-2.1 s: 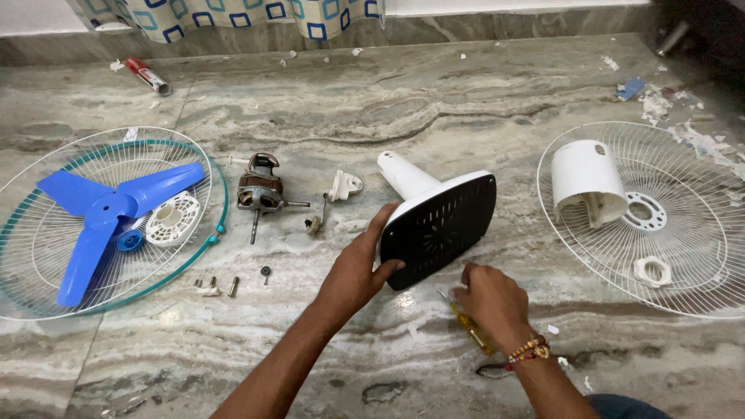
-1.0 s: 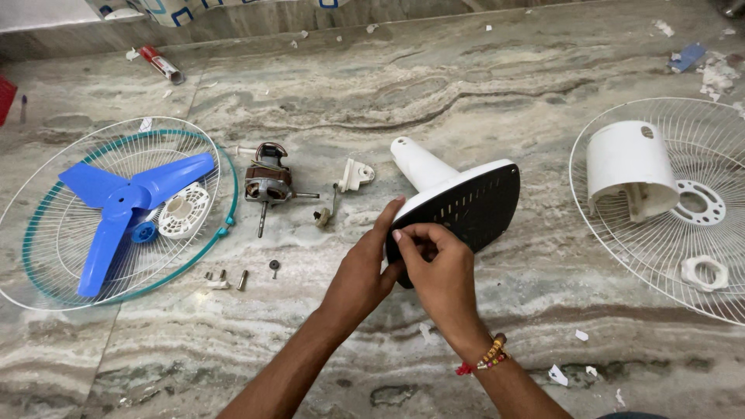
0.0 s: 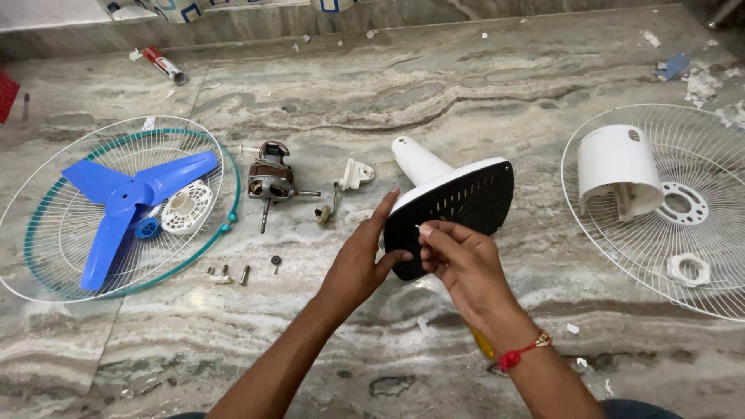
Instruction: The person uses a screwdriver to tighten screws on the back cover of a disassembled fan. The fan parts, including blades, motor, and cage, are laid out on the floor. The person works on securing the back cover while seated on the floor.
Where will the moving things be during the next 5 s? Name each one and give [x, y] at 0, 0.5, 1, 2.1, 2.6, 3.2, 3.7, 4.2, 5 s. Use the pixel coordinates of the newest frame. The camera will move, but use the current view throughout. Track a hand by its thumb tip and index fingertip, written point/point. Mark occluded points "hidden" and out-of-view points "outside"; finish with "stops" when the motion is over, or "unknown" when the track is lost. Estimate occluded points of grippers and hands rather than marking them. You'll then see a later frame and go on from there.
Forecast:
white fan base with black bottom cover: [447, 211] [451, 221] [455, 226] stops
small silver screw: [418, 227] [438, 240] [451, 243] hidden hidden hidden hidden hidden hidden
left hand: [412, 258]/[394, 188] [413, 265]/[388, 194] [410, 273]/[408, 258] [387, 266]/[384, 262] [271, 270]/[261, 268] [270, 267]/[271, 260] [275, 275]/[273, 269] [276, 269]/[271, 263] [277, 257]/[277, 252]
right hand: [430, 230]/[422, 229] [451, 250]/[446, 252] [464, 257]/[457, 260] [433, 275]/[423, 281] [430, 273]/[421, 280] [424, 270]/[413, 277] [424, 270]/[413, 279] [425, 269]/[413, 279] [505, 244]/[502, 246]

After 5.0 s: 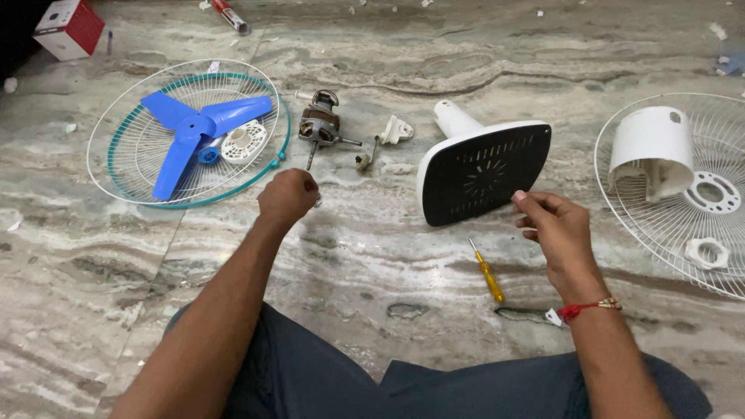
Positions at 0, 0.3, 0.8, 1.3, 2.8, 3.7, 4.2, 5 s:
white fan base with black bottom cover: [483, 169] [483, 169] [483, 169] [483, 169] [481, 170] [464, 175] [469, 187] [457, 183]
yellow-handled screwdriver: [487, 271] [487, 271] [487, 271] [487, 271] [513, 224] [586, 197] [530, 187] [534, 169]
left hand: [314, 195]/[314, 190] [307, 207]/[313, 202] [312, 202]/[312, 202] [311, 205]/[311, 203] [448, 195]/[424, 138] [413, 206]/[401, 175] [428, 245]/[400, 205] [430, 182]/[406, 119]
right hand: [519, 196]/[516, 200] [505, 205]/[502, 209] [496, 200]/[491, 206] [492, 203]/[489, 207] [510, 245]/[521, 235] [550, 209]/[546, 190] [507, 189]/[547, 149] [500, 182]/[537, 151]

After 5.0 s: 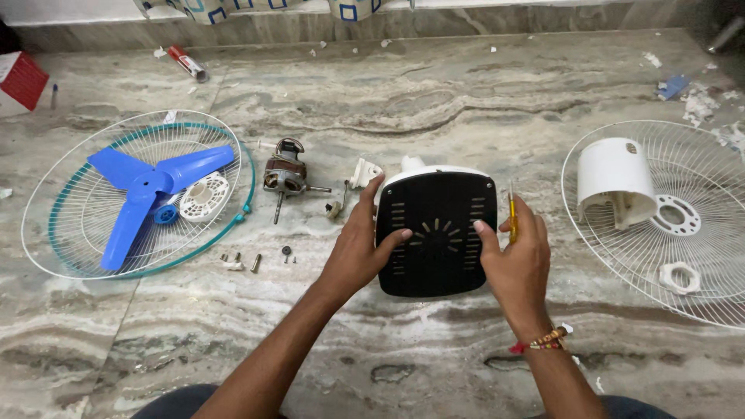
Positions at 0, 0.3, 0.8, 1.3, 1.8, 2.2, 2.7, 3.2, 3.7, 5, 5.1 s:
white fan base with black bottom cover: [436, 232] [441, 228] [449, 225] [450, 224] [452, 221] stops
yellow-handled screwdriver: [512, 216] [493, 205] [454, 197] [452, 229] [444, 221] [426, 223] [435, 234] [431, 230] [427, 221] [432, 218] [438, 225]
left hand: [409, 231]/[380, 170] [413, 225]/[400, 168] [422, 227]/[405, 169] [424, 232]/[405, 170] [427, 231]/[406, 171] [426, 234]/[406, 174] [427, 233]/[403, 178] [425, 235]/[404, 177] [427, 234]/[407, 175] [421, 225]/[413, 173] [420, 225]/[413, 174]
right hand: [479, 226]/[512, 194] [490, 214]/[500, 209] [447, 198]/[452, 183] [442, 231]/[447, 214] [434, 223]/[441, 206] [424, 232]/[417, 242] [440, 225]/[414, 236] [434, 227]/[413, 235] [428, 224]/[428, 221] [431, 220]/[422, 224] [432, 226]/[428, 226]

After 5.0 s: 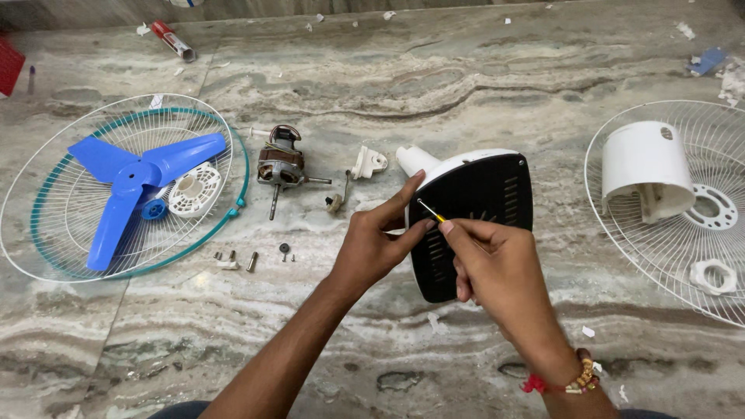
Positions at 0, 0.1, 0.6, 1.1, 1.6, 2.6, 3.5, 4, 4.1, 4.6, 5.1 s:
yellow-handled screwdriver: [445, 223] [452, 230] [437, 217] [452, 226] [459, 231] [438, 218] [451, 229] [446, 231] [439, 223] [458, 229] [443, 226]
right hand: [443, 224]/[432, 227] [444, 230]/[439, 228] [459, 244]/[449, 213] [452, 243]/[454, 217] [450, 232]/[453, 219] [450, 239]/[445, 213] [446, 230]/[440, 234] [440, 233]/[442, 219] [444, 238]/[448, 217] [453, 232]/[458, 223] [447, 229]/[441, 241]

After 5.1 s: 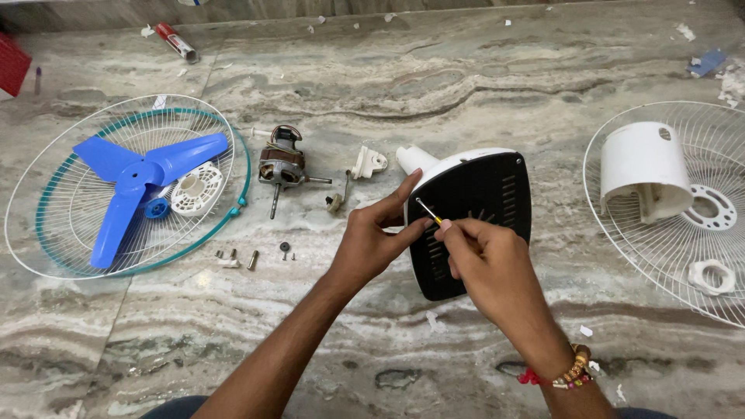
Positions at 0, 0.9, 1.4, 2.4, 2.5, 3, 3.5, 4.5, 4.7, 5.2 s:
right hand: [446, 227]/[440, 240] [440, 230]/[435, 231] [449, 228]/[449, 233] [437, 225]/[435, 228] [438, 226]/[437, 229] [442, 235]/[444, 215] [445, 225]/[439, 239] [439, 228]/[440, 230] [431, 230]/[445, 224] [444, 225]/[440, 234]

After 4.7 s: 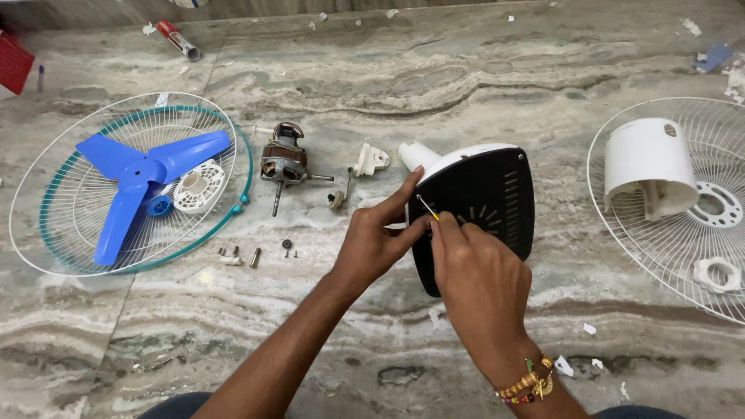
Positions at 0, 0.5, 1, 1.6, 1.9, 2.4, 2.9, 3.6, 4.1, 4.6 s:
yellow-handled screwdriver: [436, 218] [450, 225] [440, 220] [441, 222] [441, 225] [449, 225] [434, 219] [435, 218] [434, 219] [447, 224]
right hand: [432, 228]/[446, 222] [445, 223]/[441, 233] [442, 221]/[437, 236] [438, 221]/[434, 236] [434, 225]/[439, 221] [443, 224]/[447, 217] [437, 221]/[426, 247] [443, 217]/[427, 241] [430, 230]/[439, 226] [440, 220]/[439, 235]

